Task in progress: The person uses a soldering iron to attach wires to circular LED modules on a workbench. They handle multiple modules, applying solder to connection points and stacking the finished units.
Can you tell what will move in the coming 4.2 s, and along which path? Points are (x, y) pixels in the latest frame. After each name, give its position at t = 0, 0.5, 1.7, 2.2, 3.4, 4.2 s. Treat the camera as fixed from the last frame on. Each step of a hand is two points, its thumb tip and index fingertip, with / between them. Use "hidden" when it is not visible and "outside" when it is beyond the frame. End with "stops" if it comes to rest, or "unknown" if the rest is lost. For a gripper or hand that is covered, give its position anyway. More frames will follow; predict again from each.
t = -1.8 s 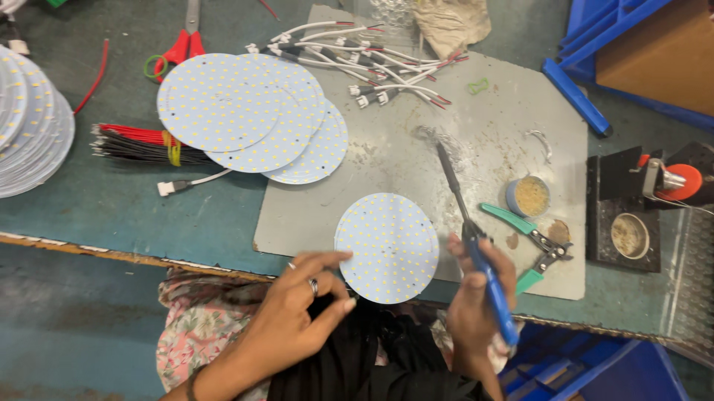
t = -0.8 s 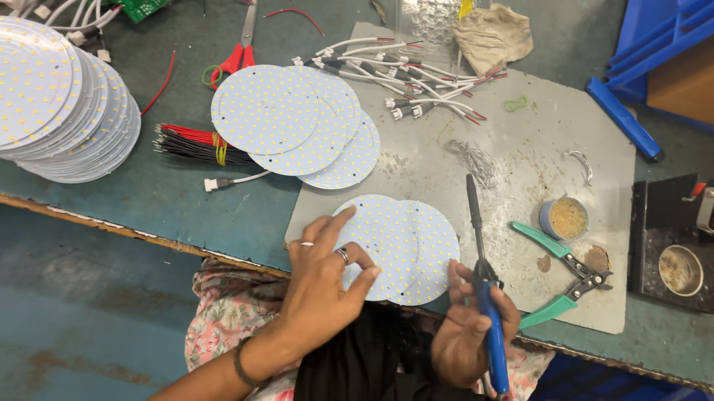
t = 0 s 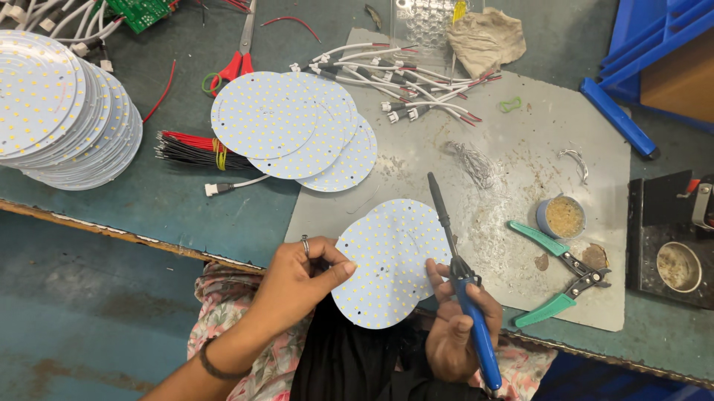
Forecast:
blue soldering iron: (465, 285) (488, 285) (532, 274) (546, 306) (525, 262) (531, 276)
round white LED board: (377, 275) (266, 138) (279, 142) stops
left hand: (350, 266)/(349, 269) (236, 97)/(230, 98) (399, 255)/(396, 252) (394, 255)/(395, 250) stops
right hand: (463, 325)/(471, 289) (486, 323)/(499, 288) (537, 313)/(540, 280) (563, 302)/(541, 293) (511, 245)/(506, 246) (521, 260)/(515, 256)

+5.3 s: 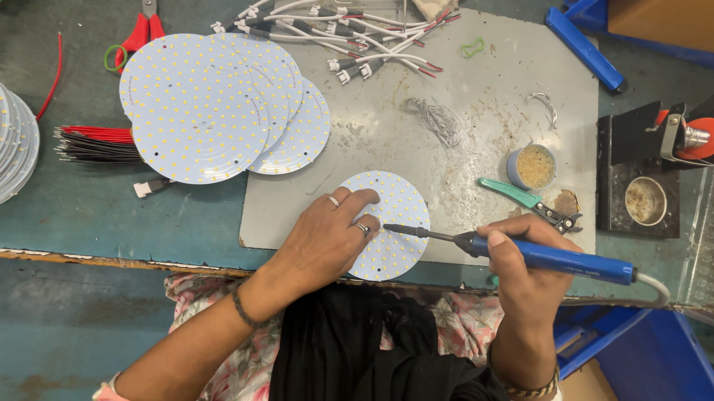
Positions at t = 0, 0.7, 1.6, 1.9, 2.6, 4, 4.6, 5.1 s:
blue soldering iron: (508, 250) (508, 253) (538, 260) (575, 263) (656, 312) (589, 288) (607, 286) (627, 284)
round white LED board: (378, 225) (378, 225) (362, 261) (293, 205) (207, 110) stops
left hand: (367, 234)/(369, 228) (362, 229)/(360, 222) (323, 323)/(319, 325) (235, 286)/(232, 284) (225, 159)/(228, 164) (321, 232)/(317, 231) (319, 229)/(315, 228) (312, 221)/(308, 224)
right hand: (495, 235)/(491, 230) (499, 239)/(493, 233) (556, 256)/(542, 249) (604, 272)/(578, 258) (674, 325)/(655, 310) (611, 292)/(591, 284) (629, 282)/(614, 278) (655, 289)/(640, 285)

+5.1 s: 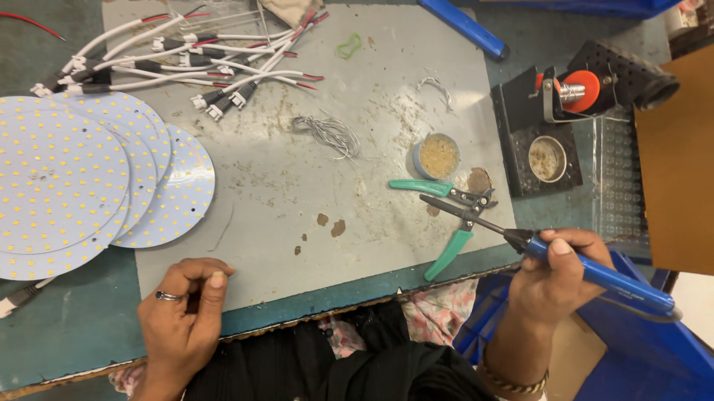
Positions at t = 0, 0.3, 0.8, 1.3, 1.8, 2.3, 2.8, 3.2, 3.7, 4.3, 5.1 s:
blue soldering iron: (542, 248) (569, 266) (493, 272) (488, 273) (536, 274) (637, 255) outside (702, 127) (687, 117) (692, 123) (692, 123)
small blue flux tin: (435, 157) (435, 157) (435, 157) (435, 157) (435, 157) (435, 157) (435, 157) (435, 157) (435, 157) (429, 144) (551, 149)
green-handled wire cutter: (455, 215) (455, 215) (455, 215) (455, 215) (455, 215) (455, 215) (455, 215) (455, 215) (455, 215) (455, 215) (443, 207)
left hand: (220, 273)/(217, 277) (219, 271)/(217, 275) (219, 275)/(217, 278) (221, 275)/(220, 278) (225, 276)/(225, 278) (234, 271)/(233, 272) (236, 262)/(233, 264) (242, 267)/(236, 269) (296, 186)/(291, 188) (309, 125)/(301, 131) (318, 131)/(309, 136)
right hand: (564, 249)/(553, 247) (585, 261)/(577, 257) (493, 256)/(489, 252) (484, 258)/(478, 255) (546, 262)/(535, 260) (662, 248)/(644, 249) outside outside/(694, 129) (695, 139)/(662, 146) (413, 154)/(446, 82) (463, 212)/(461, 180)

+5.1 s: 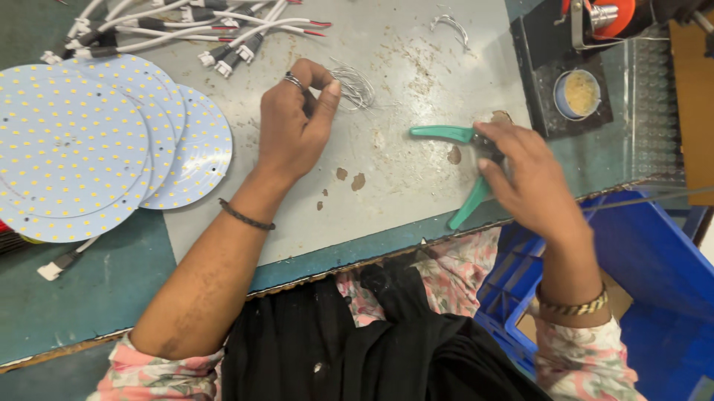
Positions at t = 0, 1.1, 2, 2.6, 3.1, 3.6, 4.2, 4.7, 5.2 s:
green-handled wire cutter: (473, 158) hidden outside stops
tangled bundle of solder wire: (350, 86) (350, 86) (317, 71) (496, 12) outside stops
beige cloth rag: outside outside outside outside outside outside (514, 106) (389, 182) (479, 44)
left hand: (337, 84)/(327, 91) (300, 50)/(299, 61) (277, 41)/(281, 48) (289, 14)/(290, 22) (294, 16)/(297, 27) (293, 21)/(296, 32) (316, 15)/(316, 25) (314, 20)/(313, 33) (299, 14)/(300, 27)

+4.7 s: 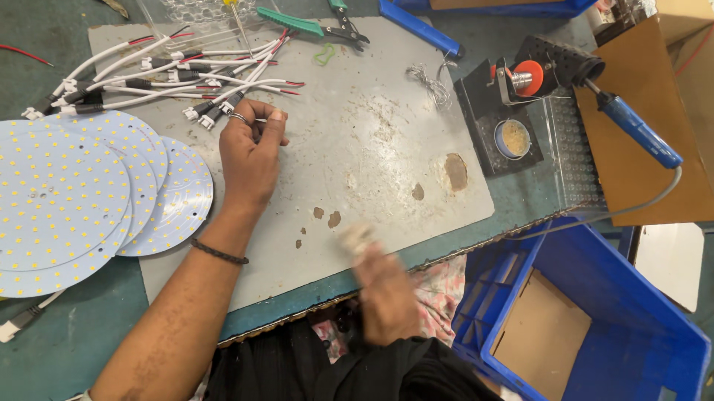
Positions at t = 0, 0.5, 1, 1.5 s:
beige cloth rag: (359, 242) (420, 126) (323, 224) (383, 88)
left hand: (280, 112)/(279, 121) (266, 108)/(267, 118) (265, 117)/(267, 126) (241, 137)/(248, 140)
right hand: (367, 294)/(369, 255) (428, 164)/(424, 129) (355, 262)/(338, 224) (401, 119)/(381, 80)

